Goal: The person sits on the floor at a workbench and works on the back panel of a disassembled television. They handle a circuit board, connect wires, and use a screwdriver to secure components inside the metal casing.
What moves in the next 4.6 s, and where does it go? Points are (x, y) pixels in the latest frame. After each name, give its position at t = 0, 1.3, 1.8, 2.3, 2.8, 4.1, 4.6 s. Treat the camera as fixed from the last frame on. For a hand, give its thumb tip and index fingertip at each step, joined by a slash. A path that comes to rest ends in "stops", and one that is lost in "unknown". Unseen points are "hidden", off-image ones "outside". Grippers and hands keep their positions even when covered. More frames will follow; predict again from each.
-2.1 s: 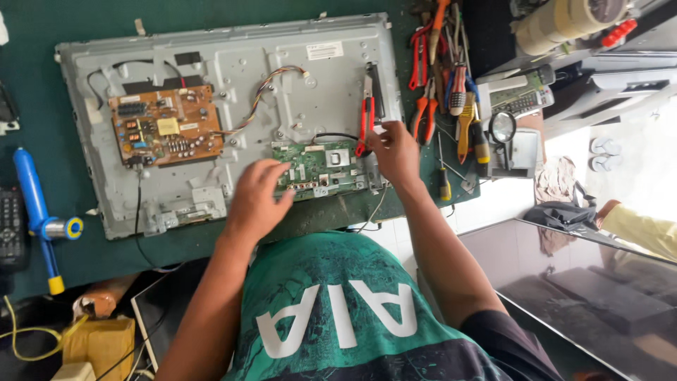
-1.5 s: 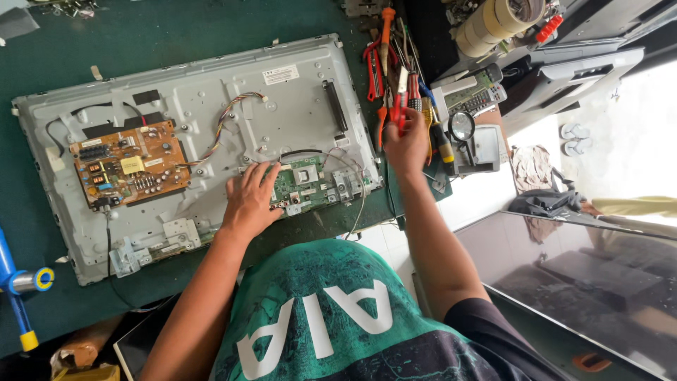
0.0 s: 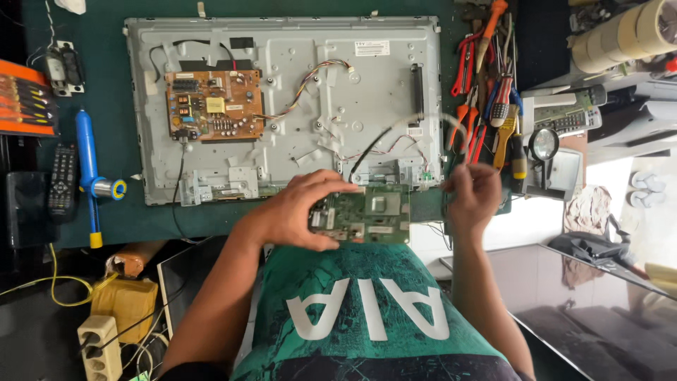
green circuit board with cable: (362, 215) (376, 106) (383, 110) (383, 110) (383, 109) (378, 102) (378, 106)
left hand: (334, 249)/(354, 186) (362, 126)/(375, 67) (369, 122)/(382, 66) (370, 124)/(381, 68) (368, 124)/(383, 69) (331, 123)/(327, 115) (331, 120)/(327, 112)
right hand: (458, 167)/(463, 170) (391, 196)/(388, 178) (391, 186)/(389, 168) (417, 138)/(426, 122) (412, 137)/(418, 119) (380, 119)/(377, 60) (384, 124)/(373, 68)

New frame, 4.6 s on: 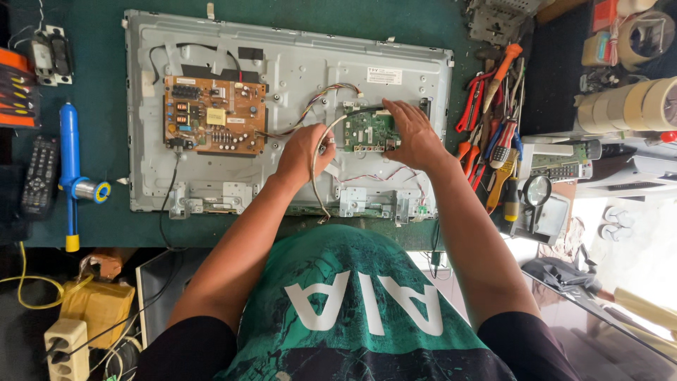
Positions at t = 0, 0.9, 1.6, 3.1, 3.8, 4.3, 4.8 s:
left hand: (334, 147)/(331, 138) (336, 149)/(340, 142) (336, 149)/(343, 137) (348, 156)/(362, 110) (348, 161)/(362, 117) stops
right hand: (388, 157)/(384, 101) (387, 158)/(382, 106) (384, 160)/(383, 103) (423, 155)/(429, 146) stops

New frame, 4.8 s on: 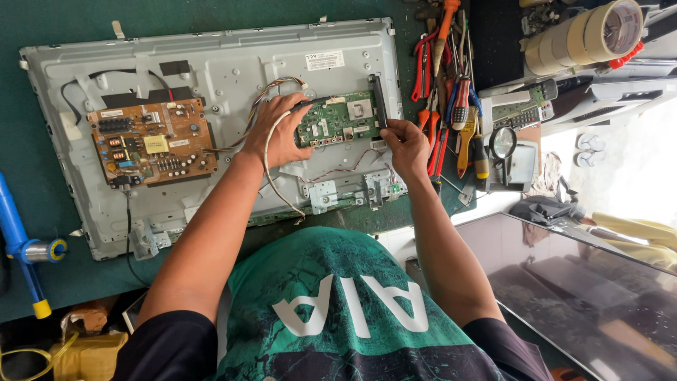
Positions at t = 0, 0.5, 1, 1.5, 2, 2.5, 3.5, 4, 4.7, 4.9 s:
left hand: (307, 152)/(311, 107) (307, 154)/(311, 108) (310, 153)/(311, 109) (309, 154)/(312, 109) (306, 156)/(301, 103) (304, 152)/(298, 104) (303, 152)/(295, 117) (297, 151)/(291, 113) (306, 151)/(292, 98) (305, 152)/(292, 97)
right hand: (381, 132)/(387, 123) (380, 132)/(387, 122) (382, 131)/(388, 122) (381, 132)/(387, 122) (381, 133)/(388, 122) (381, 134)/(387, 124) (371, 137)/(383, 120) (332, 160)/(330, 133) (329, 146)/(330, 132) (329, 146)/(330, 131)

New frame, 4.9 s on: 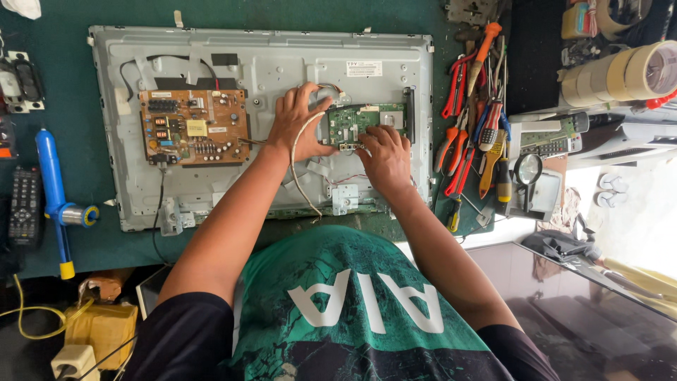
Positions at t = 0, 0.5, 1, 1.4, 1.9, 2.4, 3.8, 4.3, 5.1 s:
long screwdriver with black and yellow handle: (504, 155) (504, 155) (504, 155) (504, 155) (504, 155) (504, 155) (508, 258) (455, 267) (459, 296)
left hand: (334, 153)/(329, 100) (305, 130)/(308, 94) (263, 186)/(259, 182) (278, 185)/(275, 182) (285, 153)/(284, 145) (282, 147)/(282, 145) (312, 192)/(321, 196) (317, 199)/(326, 203) (320, 215)/(324, 216)
right hand: (357, 151)/(360, 137) (356, 160)/(358, 137) (390, 186)/(395, 202) (419, 213)/(422, 231) (458, 216)/(456, 227) (450, 220)/(468, 209) (572, 326)/(565, 313) (540, 330)/(528, 312) (554, 371)/(547, 340)

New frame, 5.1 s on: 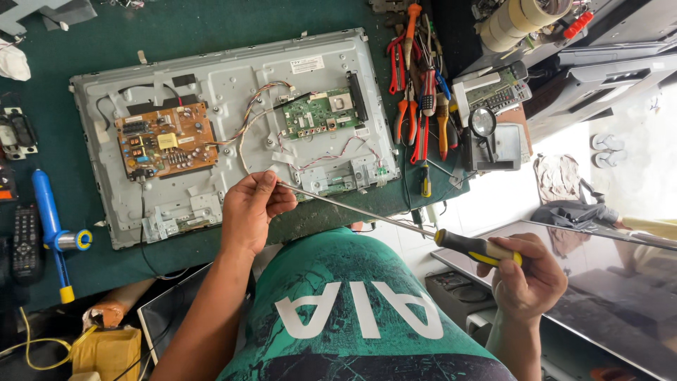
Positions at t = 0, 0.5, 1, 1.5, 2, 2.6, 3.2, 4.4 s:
long screwdriver with black and yellow handle: (418, 230) (443, 213) (452, 185) (491, 148) (482, 155) (452, 141) (418, 116) (413, 108)
left hand: (272, 177)/(279, 182) (305, 174)/(308, 183) (296, 149)/(304, 152) (319, 124)/(322, 116) (342, 140)/(369, 111) (353, 129)/(358, 122) stops
right hand: (506, 263)/(500, 243) (445, 233)/(476, 197) (452, 182)/(455, 176) (482, 134)/(487, 131) (476, 141)/(481, 138) (441, 127)/(449, 125) (401, 99)/(402, 96) (397, 91)/(405, 94)

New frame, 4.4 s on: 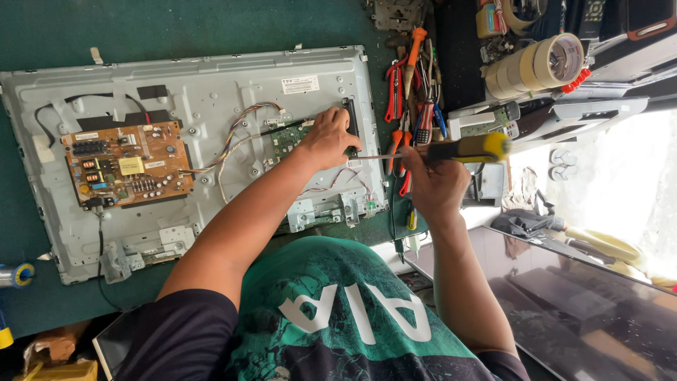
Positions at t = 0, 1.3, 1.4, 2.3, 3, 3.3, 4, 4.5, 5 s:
long screwdriver with black and yellow handle: (415, 155) (457, 176) (454, 178) (446, 175) (395, 106) (391, 100) (381, 85) (387, 85) (386, 82)
left hand: (345, 156)/(352, 149) (357, 162)/(352, 159) (356, 163)/(351, 160) (331, 165)/(333, 135) (319, 161)/(318, 125) (319, 162)/(319, 125) (319, 161)/(318, 125) (324, 163)/(317, 121) (225, 210)/(227, 193)
right hand: (405, 148)/(413, 152) (444, 171)/(454, 173) (437, 173)/(449, 175) (416, 167)/(419, 165) (379, 105)/(383, 103) (373, 101)/(378, 99) (361, 88)/(366, 89) (370, 87)/(370, 83) (373, 82)/(377, 80)

